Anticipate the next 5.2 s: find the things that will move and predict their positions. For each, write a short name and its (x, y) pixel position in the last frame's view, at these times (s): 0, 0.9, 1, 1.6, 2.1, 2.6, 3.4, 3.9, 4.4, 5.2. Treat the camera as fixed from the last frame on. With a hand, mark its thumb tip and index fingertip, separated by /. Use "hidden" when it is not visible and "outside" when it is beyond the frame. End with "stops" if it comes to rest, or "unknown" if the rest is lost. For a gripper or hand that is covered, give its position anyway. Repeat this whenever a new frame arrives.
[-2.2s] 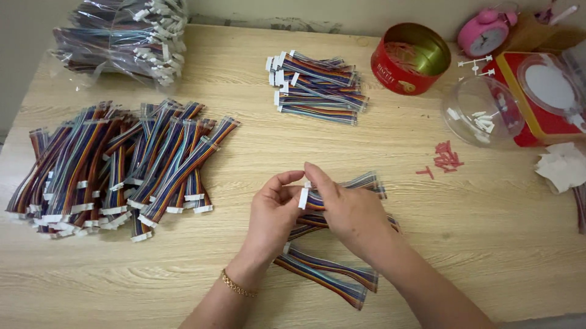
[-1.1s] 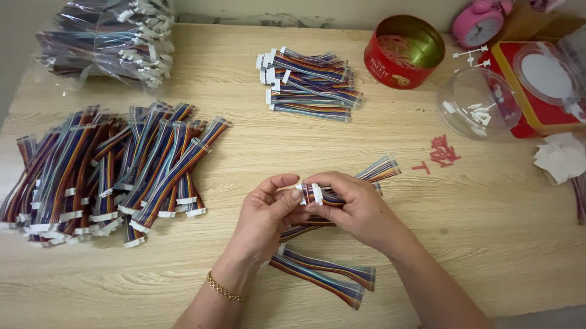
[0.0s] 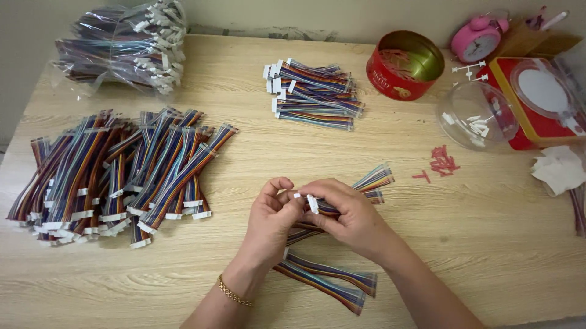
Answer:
rainbow ribbon cable with white connector: (331, 208) (339, 203) (339, 202) (342, 208) (343, 209) (335, 216) (346, 213) (349, 205) (365, 202) (356, 211)
rainbow ribbon cable with white connector: (355, 186) (359, 187) (361, 187) (353, 188) (363, 185) (370, 189) (372, 189) (374, 185) (374, 182) (381, 185)
left hand: (300, 197)/(294, 187) (298, 197)/(294, 183) (298, 196)/(294, 184) (308, 203)/(315, 203) (309, 206)/(314, 197) (311, 208)/(312, 195) (318, 197)/(304, 175) (325, 189)/(309, 174) (322, 193)/(311, 174) (325, 193)/(313, 168)
right hand: (305, 218)/(299, 192) (316, 212)/(311, 188) (316, 210)/(313, 187) (317, 216)/(309, 194) (321, 218)/(318, 190) (325, 229)/(315, 197) (336, 224)/(321, 190) (332, 214)/(326, 183) (337, 209)/(329, 187) (341, 220)/(331, 184)

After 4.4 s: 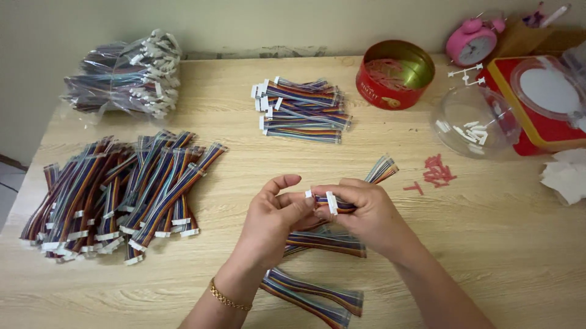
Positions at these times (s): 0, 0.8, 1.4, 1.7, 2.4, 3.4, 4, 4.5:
rainbow ribbon cable with white connector: (347, 206) (337, 214) (333, 208) (334, 208) (339, 196) (324, 212) (321, 206) (407, 176)
rainbow ribbon cable with white connector: (361, 186) (363, 188) (361, 190) (360, 191) (350, 183) (343, 191) (342, 188) (321, 200)
left hand: (306, 198)/(298, 182) (307, 199)/(295, 175) (307, 190)/(295, 173) (309, 192)/(297, 179) (295, 191)/(299, 182) (308, 212)/(313, 202) (305, 204)/(307, 193) (271, 168)/(269, 161)
right hand: (320, 214)/(313, 192) (324, 224)/(310, 190) (323, 218)/(310, 183) (319, 217)/(309, 185) (327, 204)/(331, 199) (323, 214)/(334, 217) (319, 208)/(329, 214) (388, 189)/(394, 180)

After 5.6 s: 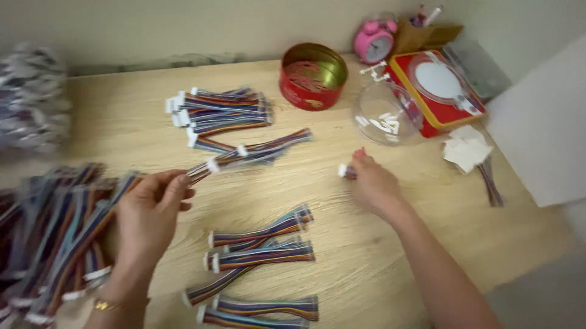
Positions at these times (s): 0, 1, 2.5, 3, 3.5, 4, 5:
rainbow ribbon cable with white connector: (352, 174) (285, 248) (273, 261) (278, 255) (278, 258) (276, 266) (273, 263)
rainbow ribbon cable with white connector: (224, 163) (287, 212) (294, 219) (294, 215) (293, 214) (299, 210) (294, 212)
rainbow ribbon cable with white connector: (275, 143) (288, 142) stops
left hand: (182, 178)/(184, 173) (224, 236)/(228, 222) (251, 249)/(233, 225) (247, 246)/(225, 220) (249, 246)/(229, 221) (248, 245)/(230, 220) (248, 238)/(230, 229)
right hand: (358, 178)/(354, 162) (259, 259)/(242, 237) (262, 258)/(244, 240) (267, 256)/(246, 233) (259, 269)/(249, 238) (263, 261)/(251, 241) (263, 254)/(241, 239)

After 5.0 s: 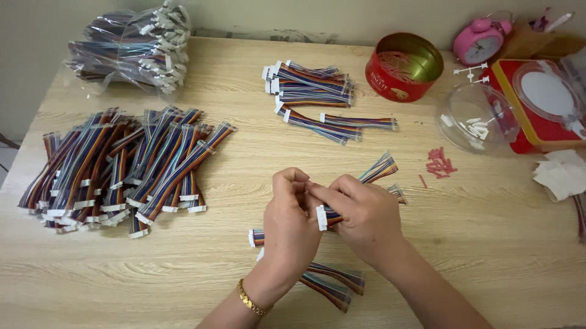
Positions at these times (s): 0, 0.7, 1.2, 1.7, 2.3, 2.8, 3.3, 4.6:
rainbow ribbon cable with white connector: (334, 217) (343, 210) (348, 204) (346, 197) (326, 202) (344, 186) (444, 190) (422, 213)
rainbow ribbon cable with white connector: (357, 182) (360, 186) (355, 190) (341, 190) (341, 185) (327, 202) (331, 196) (331, 196)
small red plastic strip: hidden hidden (320, 195) (309, 192) hidden hidden hidden hidden
left hand: (314, 191)/(302, 178) (316, 194)/(309, 179) (313, 193)/(322, 185) (302, 187)/(310, 184) (308, 200)/(313, 196) (288, 198)/(293, 194) (327, 116)/(323, 109) (310, 133)/(310, 129)
right hand: (326, 207)/(312, 188) (332, 209)/(320, 184) (330, 212)/(323, 182) (320, 223)/(329, 170) (324, 207)/(339, 211) (336, 191)/(341, 194) (435, 188)/(441, 184) (401, 186)/(394, 176)

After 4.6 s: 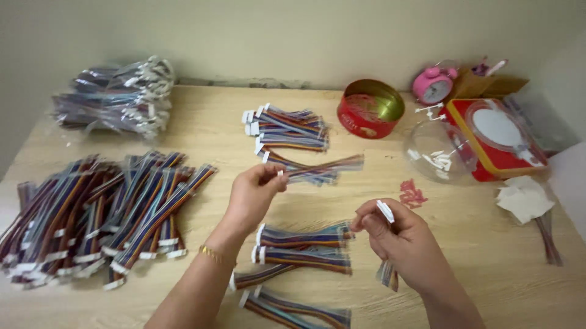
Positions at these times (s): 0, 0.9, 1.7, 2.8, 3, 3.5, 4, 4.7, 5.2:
rainbow ribbon cable with white connector: (389, 245) (329, 248) (323, 259) (324, 271) (320, 274) (313, 271) (319, 267) (319, 269) (324, 274)
rainbow ribbon cable with white connector: (320, 168) (326, 239) (325, 249) (359, 240) (357, 241) (340, 236) (339, 239) (343, 240) (344, 240)
left hand: (285, 177)/(285, 173) (281, 246)/(285, 234) (288, 245)/(295, 251) (297, 256)/(301, 245) (298, 256)/(301, 249) (293, 245)/(291, 236) (294, 247)/(294, 238) (298, 248)/(300, 240) (300, 255)/(305, 248)
right hand: (368, 221)/(362, 212) (300, 255)/(302, 219) (311, 272)/(297, 237) (316, 281)/(304, 248) (312, 283)/(301, 250) (298, 269)/(296, 243) (303, 272)/(298, 240) (305, 268)/(302, 240) (312, 277)/(303, 245)

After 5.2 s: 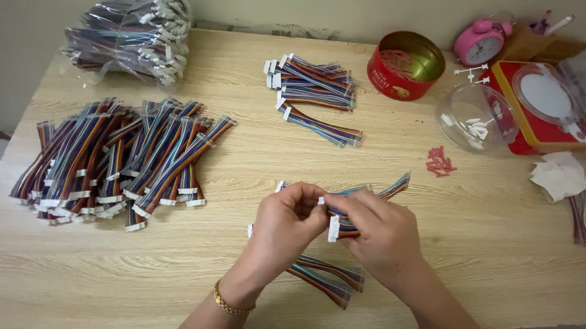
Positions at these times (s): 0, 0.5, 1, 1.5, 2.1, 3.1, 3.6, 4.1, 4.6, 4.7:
rainbow ribbon cable with white connector: (350, 228) (338, 230) (344, 219) (337, 218) (348, 213) (348, 210) (336, 214) (331, 212) (441, 191) (451, 183)
rainbow ribbon cable with white connector: (374, 197) (369, 195) (363, 194) (362, 195) (346, 202) (344, 202) (341, 195) (335, 191) (329, 180) (329, 180)
left hand: (324, 208)/(330, 202) (324, 203)/(321, 189) (320, 197)/(322, 188) (319, 196)/(322, 187) (307, 198)/(316, 192) (300, 196)/(309, 191) (305, 208)/(311, 199) (309, 208)/(315, 201) (280, 168)/(275, 153) (283, 142)/(281, 129)
right hand: (336, 231)/(331, 197) (329, 213)/(326, 193) (331, 218)/(327, 189) (328, 216)/(323, 188) (334, 221)/(317, 187) (328, 224)/(317, 182) (328, 217)/(344, 221) (326, 215)/(341, 219) (418, 195)/(431, 190) (437, 185)/(449, 179)

